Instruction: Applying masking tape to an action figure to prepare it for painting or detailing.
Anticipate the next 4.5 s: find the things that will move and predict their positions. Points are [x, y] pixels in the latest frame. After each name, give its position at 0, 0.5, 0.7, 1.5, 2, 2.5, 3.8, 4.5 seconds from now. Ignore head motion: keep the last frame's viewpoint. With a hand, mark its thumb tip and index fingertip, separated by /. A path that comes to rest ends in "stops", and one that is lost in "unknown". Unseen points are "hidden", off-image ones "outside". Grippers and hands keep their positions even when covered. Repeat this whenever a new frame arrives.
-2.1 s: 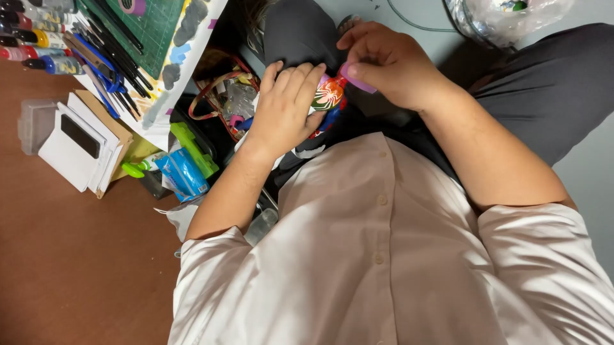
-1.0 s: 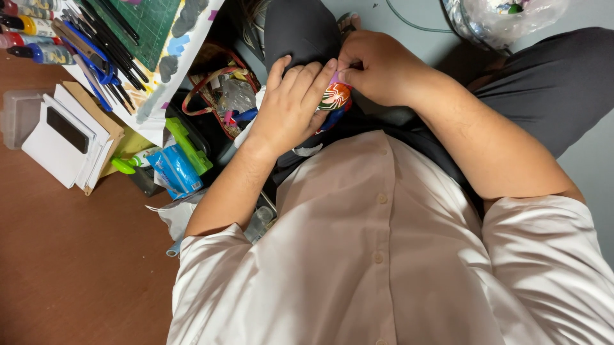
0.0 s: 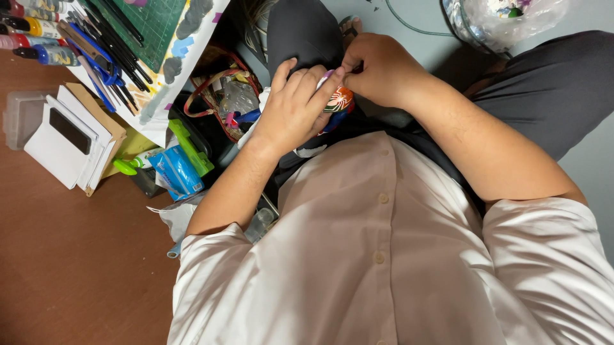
Spider-Man action figure partly wrapped in white tissue: [331, 102] [323, 95] [325, 94] [326, 96] [325, 96] [324, 96] [313, 96] [314, 95]
strip of purple masking tape: [331, 74] [343, 71] [346, 70] [342, 72] [339, 74] stops
left hand: [320, 107]/[340, 71] [318, 104]/[331, 62] [318, 101]/[332, 66] [319, 101]/[335, 67] [320, 99]/[332, 66] [320, 100]/[333, 66] [319, 109]/[329, 63] [321, 110]/[329, 60]
right hand: [345, 77]/[347, 79] [383, 60]/[372, 40] [373, 70]/[361, 59] [362, 72]/[363, 81] [355, 85]/[351, 87] [351, 84]/[343, 80] [344, 83]/[340, 79] [346, 79]/[349, 88]

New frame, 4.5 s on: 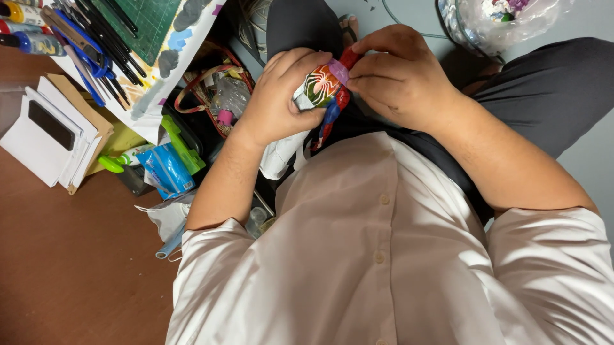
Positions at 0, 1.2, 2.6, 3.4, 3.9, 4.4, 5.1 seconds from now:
Spider-Man action figure partly wrapped in white tissue: [315, 92] [316, 84] [334, 88] [345, 91] [346, 93] stops
strip of purple masking tape: [339, 71] [328, 57] [358, 60] stops
left hand: [320, 107]/[330, 57] [326, 88]/[315, 47] [327, 85]/[338, 54] [337, 88]/[347, 57] [337, 95]/[348, 61] [340, 91]/[347, 57] [344, 94]/[350, 53]
right hand: [349, 76]/[351, 85] [345, 95]/[342, 68] [375, 67]/[375, 60] [366, 63]/[379, 60] [364, 74]/[379, 42] [368, 65]/[381, 46] [366, 64]/[383, 47]

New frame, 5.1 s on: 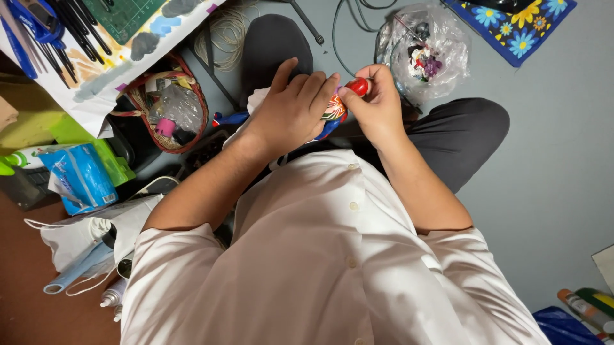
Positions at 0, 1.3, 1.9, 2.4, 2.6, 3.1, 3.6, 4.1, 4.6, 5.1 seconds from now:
Spider-Man action figure partly wrapped in white tissue: [327, 112] [321, 113] [322, 115] [321, 116] [321, 114] [312, 105] [311, 101] stops
left hand: [321, 113]/[334, 77] [315, 116]/[332, 80] [318, 121]/[336, 76] [316, 121]/[336, 75] [317, 119]/[334, 72] [312, 112]/[323, 76] [311, 110]/[321, 71] [313, 110]/[316, 74] [314, 107]/[324, 76] [308, 111]/[325, 78]
right hand: [343, 91]/[358, 79] [336, 94]/[354, 90] [335, 101]/[352, 92] [331, 100]/[354, 92] [336, 91]/[351, 90] [336, 99]/[342, 82] [335, 105]/[341, 80] [348, 85]/[339, 76] [346, 84]/[339, 78] [341, 86]/[336, 83]

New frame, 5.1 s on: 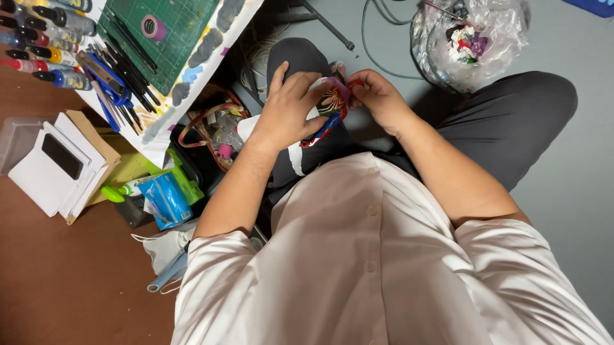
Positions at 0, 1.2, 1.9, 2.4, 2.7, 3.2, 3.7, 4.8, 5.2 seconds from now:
Spider-Man action figure partly wrapped in white tissue: [322, 104] [319, 115] [319, 113] [318, 124] [318, 126] [309, 136] [301, 142] [285, 151] [285, 151]
strip of purple masking tape: [342, 90] [339, 100] [340, 99] [340, 110] [340, 112] [332, 120] [328, 122] stops
roll of purple masking tape: [153, 28] [153, 28] [153, 28] [153, 28] [153, 28] [153, 28] hidden [151, 25] [236, 55]
left hand: [323, 117]/[330, 83] [307, 139]/[295, 87] [306, 142]/[288, 88] [304, 155]/[287, 98] [303, 156]/[287, 102] [300, 166]/[276, 110] [292, 155]/[275, 118] [151, 36]/[146, 28] [235, 70]/[236, 63]
right hand: [355, 87]/[349, 84] [349, 97]/[343, 91] [349, 89]/[345, 90] [348, 93]/[345, 102] [344, 100]/[341, 106] [343, 102]/[339, 104] [350, 95]/[346, 102] [358, 85]/[348, 92] [371, 73]/[366, 65]

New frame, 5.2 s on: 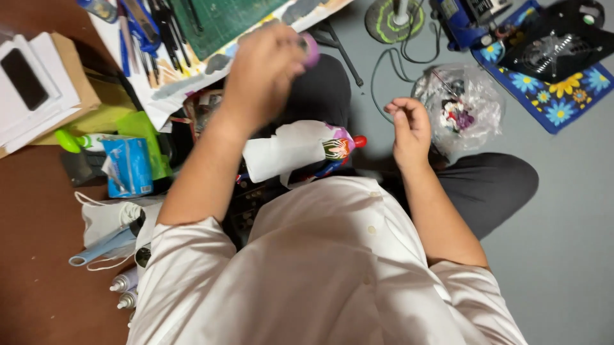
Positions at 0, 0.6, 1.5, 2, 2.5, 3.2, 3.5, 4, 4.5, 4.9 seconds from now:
Spider-Man action figure partly wrapped in white tissue: [320, 150] [320, 150] [320, 150] [320, 150] [320, 150] [339, 146] [341, 150] [344, 154] [345, 151] [338, 99]
strip of purple masking tape: [348, 140] [348, 140] [348, 140] hidden hidden [355, 140] [354, 142] [351, 144] [351, 142] [330, 61]
roll of purple masking tape: [306, 50] [365, 119] hidden hidden [288, 19] [263, 13] [253, 11] [235, 7] stops
strip of purple masking tape: hidden hidden [380, 111] [362, 119] [363, 158] [415, 113] [409, 121] [413, 115] [431, 105] [429, 116]
left hand: [299, 63]/[302, 57] [355, 124]/[362, 122] [347, 111]/[333, 112] [351, 119]/[336, 119] [286, 22]/[280, 33] [317, 139]/[323, 95] [325, 135]/[332, 115] [329, 156]/[322, 140] [325, 155]/[335, 136] [325, 97]/[312, 61]
right hand: [401, 111]/[397, 103] [369, 129]/[375, 110] [405, 112]/[404, 114] [355, 119]/[357, 118] [362, 159]/[355, 153] [410, 114]/[416, 99] [409, 115]/[412, 105] [419, 113]/[423, 113] [426, 111]/[437, 101] [433, 116]/[439, 114]

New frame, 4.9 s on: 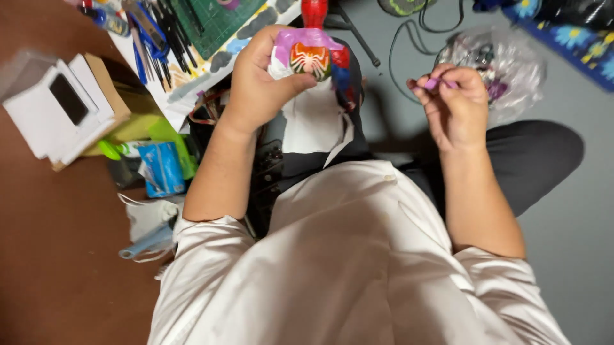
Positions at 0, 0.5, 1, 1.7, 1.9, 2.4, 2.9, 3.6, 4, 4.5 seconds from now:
Spider-Man action figure partly wrapped in white tissue: [311, 71] [300, 73] [294, 71] [300, 58] [304, 59] stops
strip of purple masking tape: [315, 37] [323, 33] [323, 32] hidden hidden hidden hidden hidden [329, 23] [331, 22]
strip of purple masking tape: [436, 84] [376, 87] [349, 76] [348, 72] [341, 65] [342, 66] [345, 69] [344, 65] [348, 63] [350, 61]
left hand: [318, 76]/[300, 41] [325, 73]/[313, 50] [322, 70]/[317, 48] [325, 55]/[319, 36] [326, 57]/[320, 38] [331, 58]/[325, 39] [334, 59]/[328, 36] stops
right hand: [440, 84]/[447, 81] [386, 77]/[391, 65] [359, 63]/[361, 60] [358, 61]/[363, 60] [355, 60]/[360, 57] [350, 59]/[356, 62] [351, 66]/[352, 64] [347, 68]/[355, 65] [347, 66]/[357, 62] [343, 70]/[361, 54]

